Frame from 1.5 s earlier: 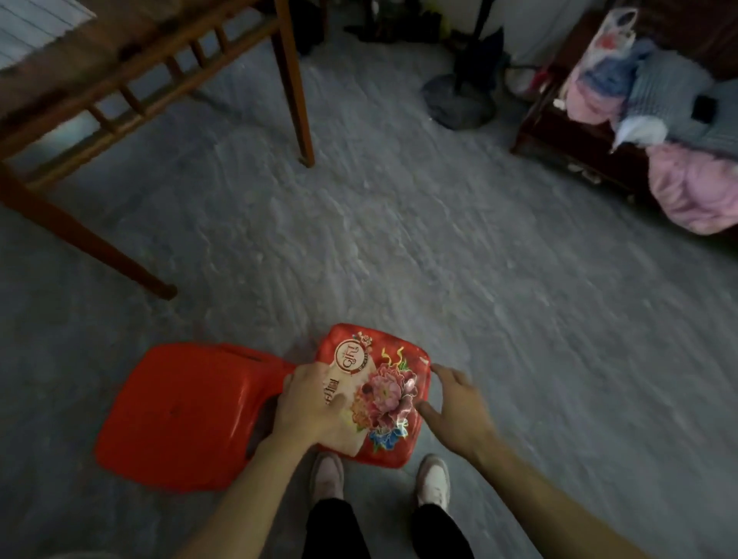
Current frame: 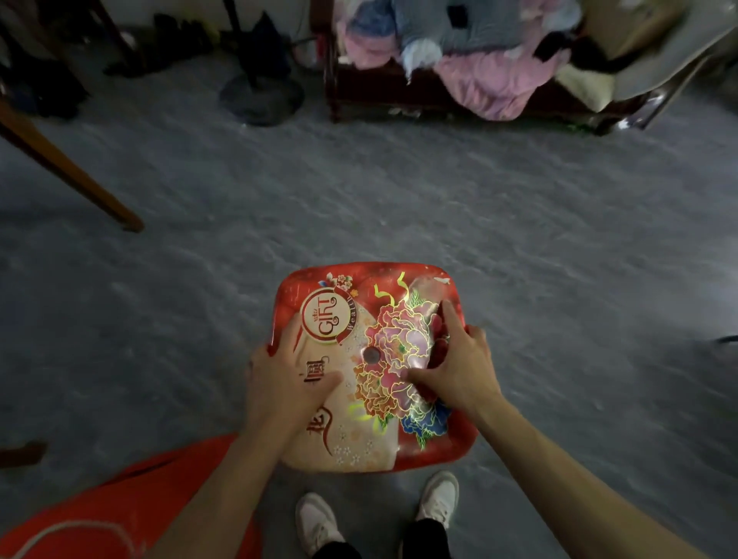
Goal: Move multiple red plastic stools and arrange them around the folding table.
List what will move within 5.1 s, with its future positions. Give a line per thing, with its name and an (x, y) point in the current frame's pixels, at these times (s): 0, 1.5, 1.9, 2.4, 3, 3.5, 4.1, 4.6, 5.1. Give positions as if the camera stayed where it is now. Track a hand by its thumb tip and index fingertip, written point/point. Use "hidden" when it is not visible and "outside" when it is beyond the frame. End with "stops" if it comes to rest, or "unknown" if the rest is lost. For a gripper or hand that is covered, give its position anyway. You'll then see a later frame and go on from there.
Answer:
red stool with floral seat: (371, 363) outside outside outside outside outside outside stops
left hand: (341, 373)/(293, 312) outside outside outside outside outside outside outside outside
right hand: (400, 374)/(446, 297) outside outside outside outside outside outside outside outside

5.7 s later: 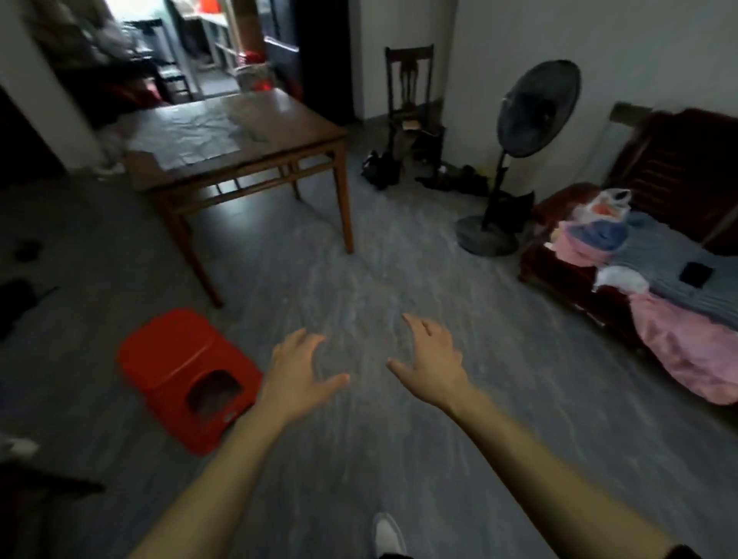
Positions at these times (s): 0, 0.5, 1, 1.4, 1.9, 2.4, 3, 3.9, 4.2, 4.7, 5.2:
plain red plastic stool: (187, 371) (187, 371) (187, 371) (187, 371) (187, 371) (190, 365) (198, 361) (265, 240) (305, 222) (409, 239) (546, 301)
left hand: (350, 378)/(325, 341) (218, 350)/(196, 336) (121, 306)/(102, 300) (112, 303)/(93, 304) (110, 300)/(91, 313) (147, 340)/(125, 343) (151, 338)/(118, 335) (204, 202)/(192, 179) (248, 178)/(240, 149) (365, 185)/(372, 155) (503, 211)/(536, 186)
right hand: (386, 357)/(407, 312) (266, 310)/(274, 275) (171, 277)/(178, 248) (151, 270)/(152, 249) (152, 275)/(153, 267) (159, 319)/(176, 306) (176, 327)/(178, 295) (224, 202)/(260, 174) (270, 181)/(314, 156) (387, 195)/(444, 180) (520, 226)/(603, 235)

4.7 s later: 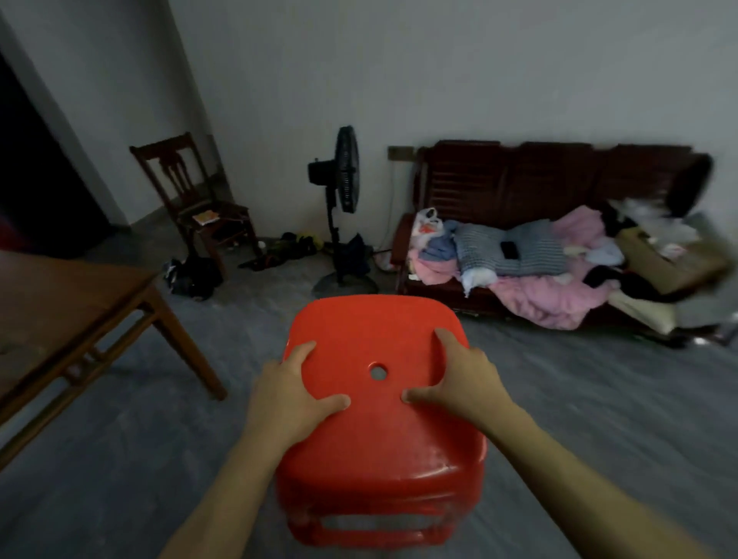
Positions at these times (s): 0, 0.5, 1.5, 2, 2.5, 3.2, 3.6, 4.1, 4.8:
plain red plastic stool: (378, 390) (550, 356) outside outside outside outside outside outside outside
left hand: (355, 400)/(314, 340) (522, 329)/(509, 280) outside outside outside outside outside outside outside
right hand: (398, 397)/(437, 327) (567, 345)/(643, 317) outside outside outside outside outside outside outside

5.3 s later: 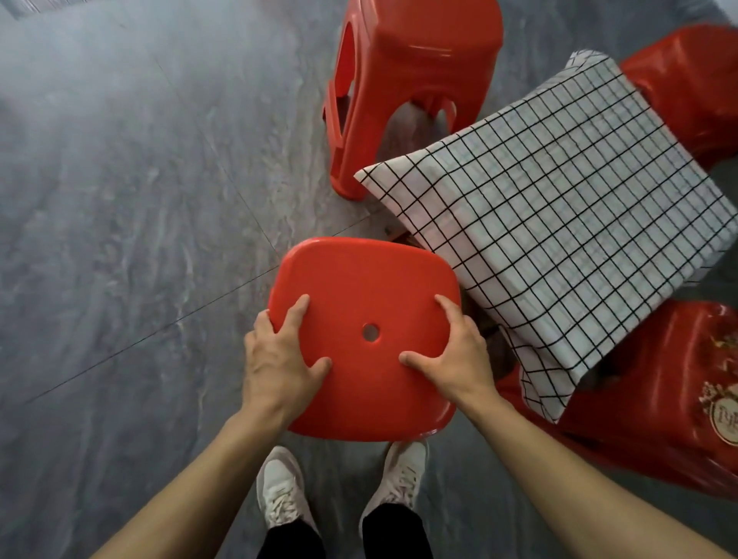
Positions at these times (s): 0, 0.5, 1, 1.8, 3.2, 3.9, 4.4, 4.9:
plain red plastic stool: (369, 338) (364, 340) (360, 341) (357, 336) (357, 336) (357, 336) (362, 337) (361, 365)
left hand: (329, 357)/(301, 291) (331, 357)/(305, 291) (333, 316)/(306, 265) (223, 192)/(256, 166) (352, 17)/(394, 48) (363, 251)/(406, 256) (352, 280)/(415, 275) (375, 297)/(437, 317)
right hand: (399, 355)/(437, 294) (399, 355)/(440, 293) (434, 320)/(458, 282) (373, 414)/(475, 396) (139, 333)/(249, 443) (307, 344)/(336, 406) (329, 322)/(397, 415) (321, 333)/(347, 439)

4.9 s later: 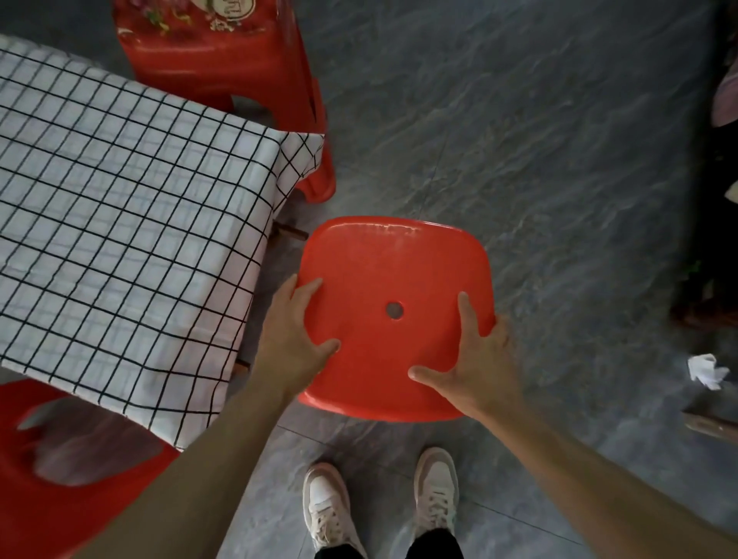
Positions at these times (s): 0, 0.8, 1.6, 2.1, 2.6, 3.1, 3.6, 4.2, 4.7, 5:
plain red plastic stool: (394, 316) (376, 314) (413, 322) (469, 336) (486, 340) (406, 345) stops
left hand: (339, 348)/(319, 280) (327, 339)/(287, 254) (364, 323)/(338, 248) (430, 336)/(404, 263) (454, 338)/(422, 266) (394, 235)/(343, 202) unknown
right hand: (407, 370)/(468, 289) (392, 357)/(442, 269) (440, 365)/(519, 302) (506, 387)/(586, 325) (527, 387)/(609, 323) (596, 324)/(656, 261) unknown

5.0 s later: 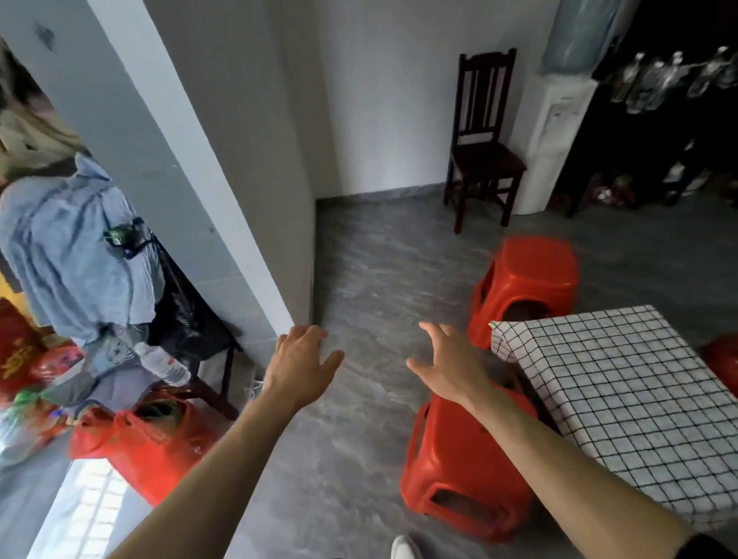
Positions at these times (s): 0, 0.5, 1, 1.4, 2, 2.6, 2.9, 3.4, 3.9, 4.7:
left hand: (340, 353)/(325, 337) (362, 272)/(357, 262) (416, 220)/(413, 227) (494, 215)/(495, 216) (576, 278)/(584, 286) (531, 332)/(547, 347) (521, 379)/(534, 395) (496, 408)/(527, 452) (499, 402)/(535, 436) (505, 401)/(548, 434)
right hand: (408, 360)/(423, 325) (415, 291)/(438, 272) (453, 269)/(484, 266) (513, 243)/(545, 245) (560, 317)/(577, 341) (481, 334)/(483, 366) (470, 369)/(465, 398) (471, 399)/(455, 435) (467, 403)/(466, 448) (468, 400)/(451, 443)

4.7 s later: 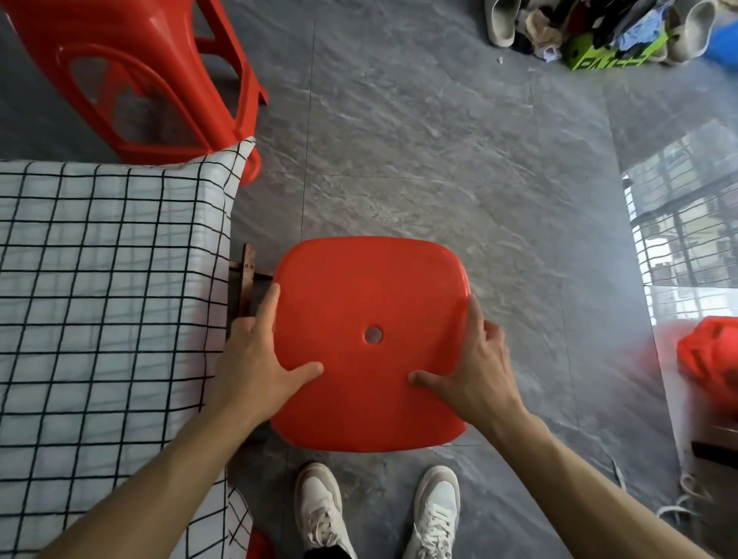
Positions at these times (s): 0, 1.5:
plain red plastic stool: (372, 340) (487, 350)
left hand: (326, 365)/(271, 282) (483, 385)/(429, 312)
right hand: (407, 381)/(469, 295) (565, 393)/(609, 315)

